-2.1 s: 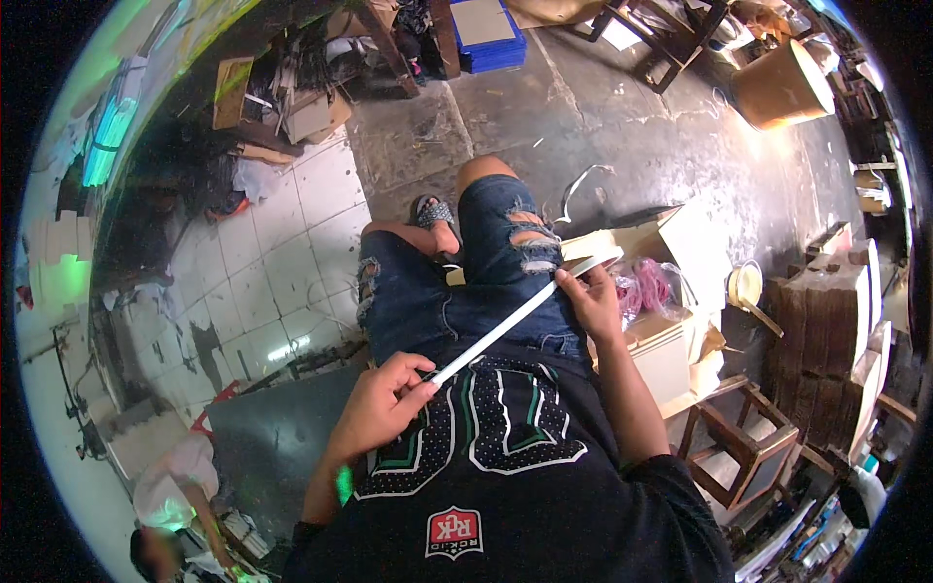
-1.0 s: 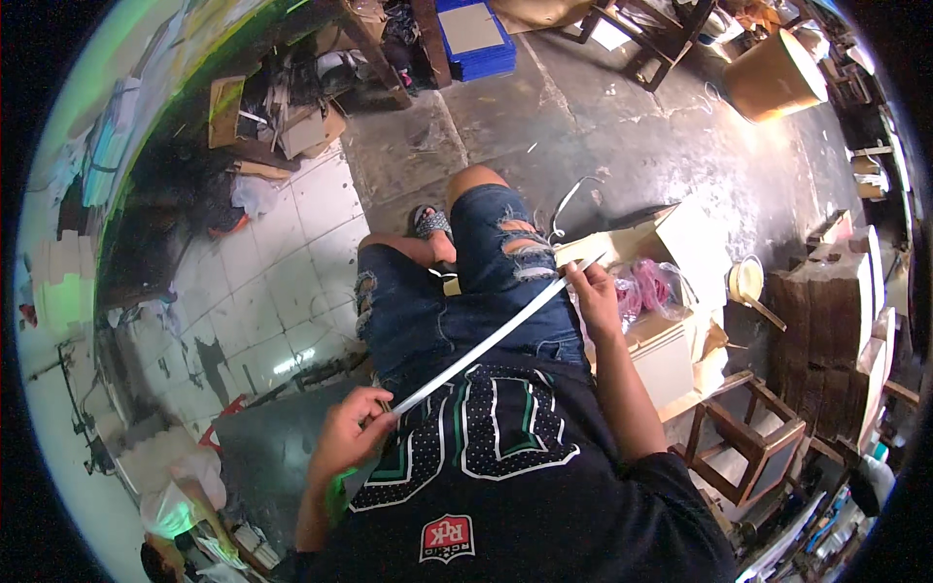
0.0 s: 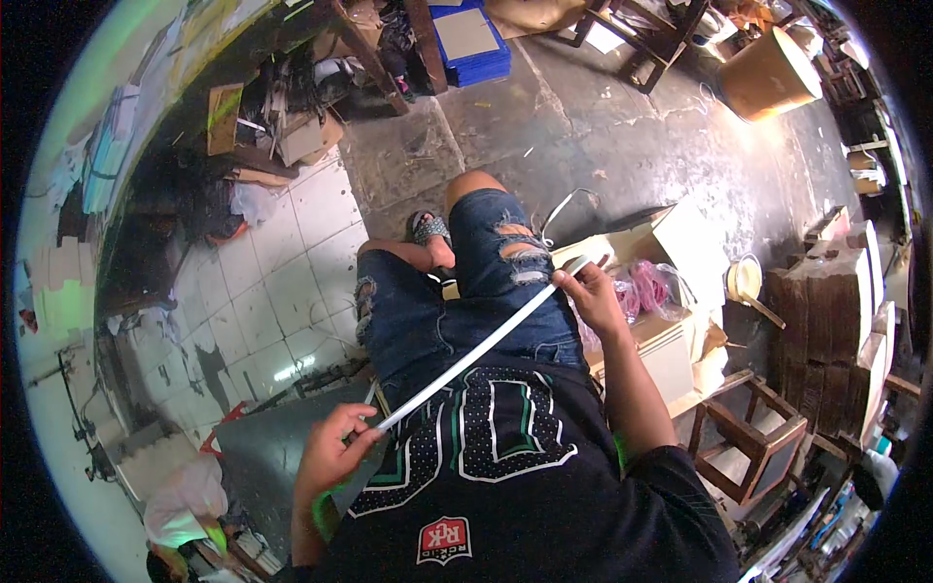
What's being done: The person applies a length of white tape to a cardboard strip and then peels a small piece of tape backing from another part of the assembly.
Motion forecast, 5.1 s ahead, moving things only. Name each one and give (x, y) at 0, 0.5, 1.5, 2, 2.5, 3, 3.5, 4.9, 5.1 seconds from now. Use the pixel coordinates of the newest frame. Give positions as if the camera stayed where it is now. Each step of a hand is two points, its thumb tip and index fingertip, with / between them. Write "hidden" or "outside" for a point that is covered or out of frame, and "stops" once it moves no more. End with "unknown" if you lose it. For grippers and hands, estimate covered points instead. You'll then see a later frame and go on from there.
white tape roll: (586, 264) (584, 265) (586, 266) (586, 266) (586, 257) (567, 291) (573, 286) (583, 275) (579, 275)
long white tape strip: (471, 357) (465, 357) (449, 367) (432, 377) (453, 358) (490, 340) (510, 321) stops
right hand: (556, 272)/(557, 269) (552, 269)/(554, 267) (559, 268)/(555, 265) (563, 264)/(556, 263) (565, 251)/(566, 255) (522, 310)/(532, 302) (532, 305)/(537, 298) (554, 275)/(556, 276) (551, 278)/(555, 276)

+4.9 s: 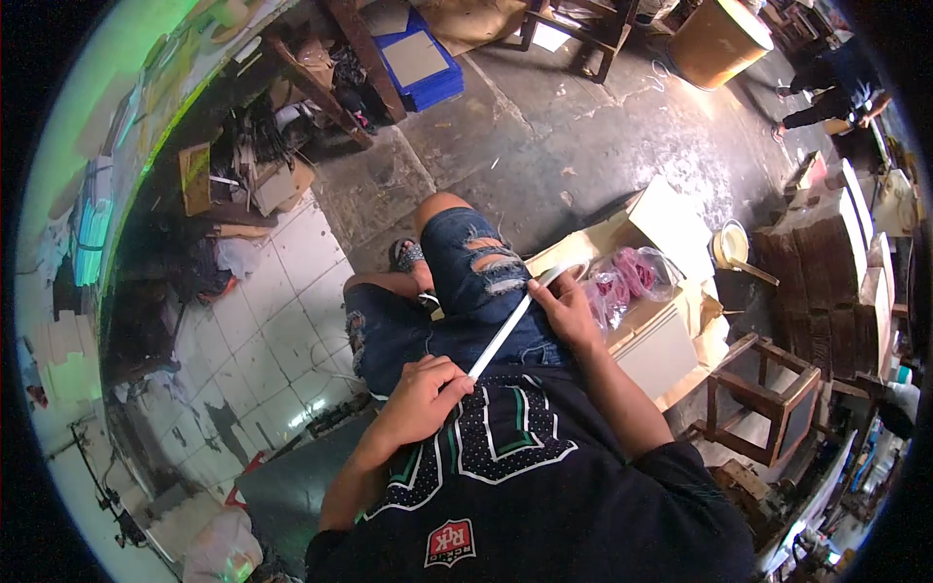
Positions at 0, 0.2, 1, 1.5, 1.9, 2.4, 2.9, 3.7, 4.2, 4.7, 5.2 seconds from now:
long white tape strip: (500, 337) (499, 337) (494, 344) (487, 351) (486, 353) (480, 358) (474, 364) (465, 375) (456, 391) (452, 396) (442, 402)
left hand: (469, 380)/(464, 383) (467, 382)/(462, 385) (454, 400)/(447, 401) (437, 416)/(433, 417) (432, 422)/(427, 423) (425, 432)/(418, 430) (415, 443)/(407, 442) (396, 466)/(389, 463) (375, 476)/(370, 473) (358, 497)/(354, 496) (337, 507)/(330, 506)

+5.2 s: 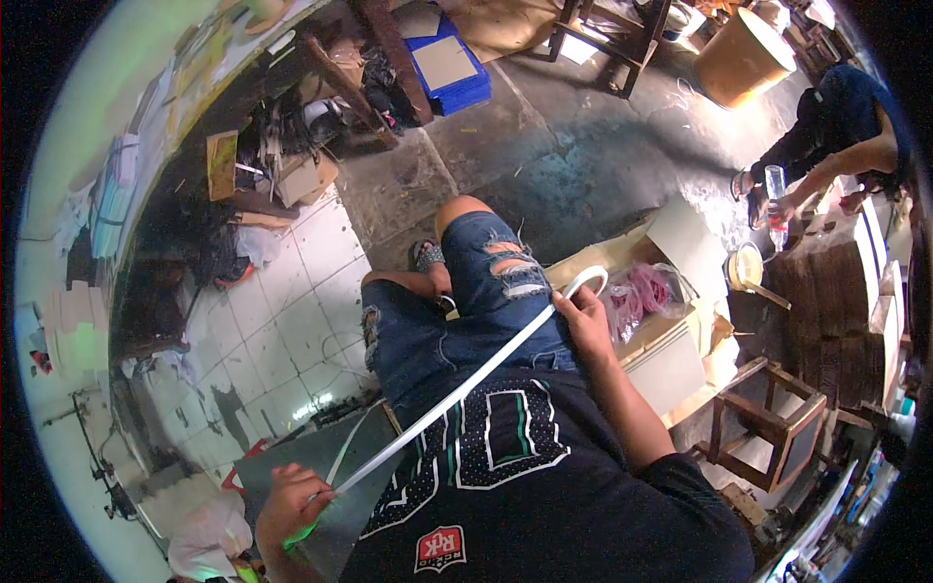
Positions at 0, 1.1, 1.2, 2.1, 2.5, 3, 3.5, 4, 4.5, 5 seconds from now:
white tape roll: (585, 283) (585, 286) (585, 287) (594, 280) (583, 273) (579, 284) (576, 279) (576, 275) (569, 266) (575, 280)
long white tape strip: (450, 399) (432, 399) (432, 399) (447, 386) (444, 369) (522, 330) (501, 349) (493, 357) (484, 360) (476, 364)
left hand: (336, 495)/(330, 494) (288, 494)/(285, 494) (287, 493)/(283, 494) (303, 469)/(296, 467) (324, 416)/(308, 393) (494, 358)/(486, 358) (444, 404)/(437, 401) (425, 422)/(417, 420) (411, 428)/(405, 426) (385, 440)/(380, 437)
right hand: (556, 291)/(553, 289) (561, 286)/(559, 294) (561, 286)/(559, 294) (568, 276)/(578, 280) (551, 284)/(562, 282) (557, 288)/(561, 292) (560, 278)/(559, 291) (554, 280)/(553, 286) (553, 278)/(551, 282) (563, 277)/(562, 275)

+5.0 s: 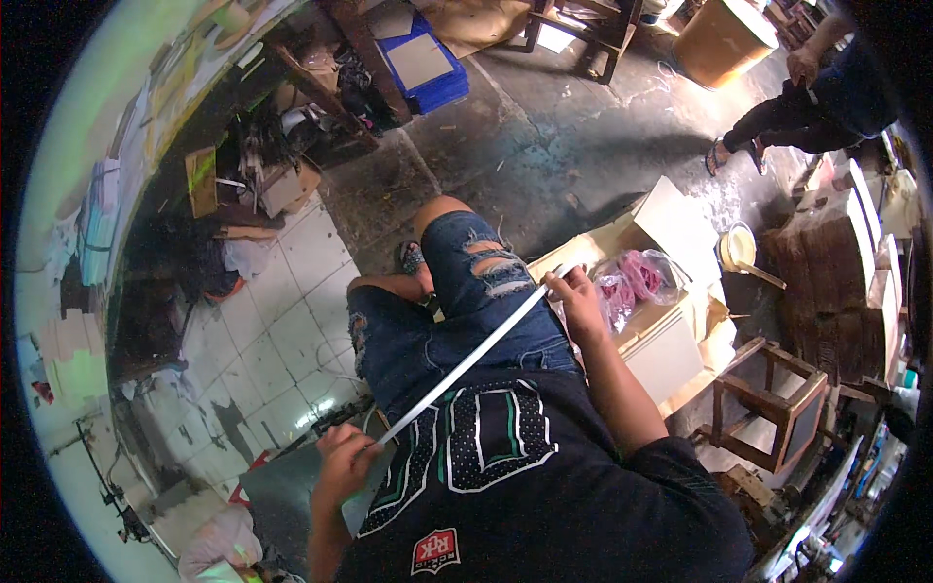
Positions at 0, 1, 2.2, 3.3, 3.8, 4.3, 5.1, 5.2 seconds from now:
white tape roll: (561, 274) (572, 278) (572, 260) (506, 274) (528, 267) (507, 273) stops
long white tape strip: (465, 366) (448, 383) (467, 363) (419, 341) (448, 341) (443, 366) (455, 350) (454, 350)
left hand: (380, 447)/(374, 445) (344, 475)/(339, 474) (413, 364)/(408, 330) (421, 384)/(421, 331) (448, 389)/(435, 329) (446, 393)/(449, 351) (443, 370)/(446, 358) (442, 370)/(444, 357)
right hand: (549, 271)/(548, 269) (546, 284)/(547, 281) (538, 300)/(543, 280) (440, 331)/(450, 312) (471, 302)/(472, 286) (465, 335)/(461, 313) stops

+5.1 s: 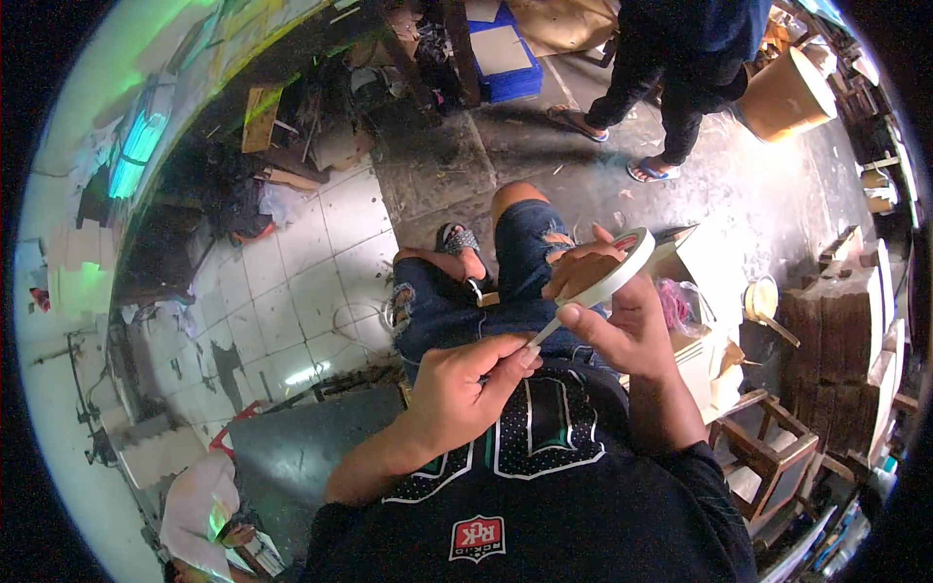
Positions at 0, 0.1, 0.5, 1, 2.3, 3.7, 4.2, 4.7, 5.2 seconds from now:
long white tape strip: (545, 332) (544, 332) (539, 329) (529, 324) (351, 245) (208, 29) outside outside outside
left hand: (527, 350)/(528, 338) (526, 350)/(527, 338) (517, 349)/(515, 341) (514, 333)/(518, 325) (350, 249)/(359, 239) (186, 72)/(202, 81) (203, 120)/(216, 142) outside outside
right hand: (563, 315)/(563, 297) (564, 312)/(565, 297) (556, 309)/(562, 292) (541, 312)/(543, 286) (548, 141)/(543, 133) outside outside outside outside

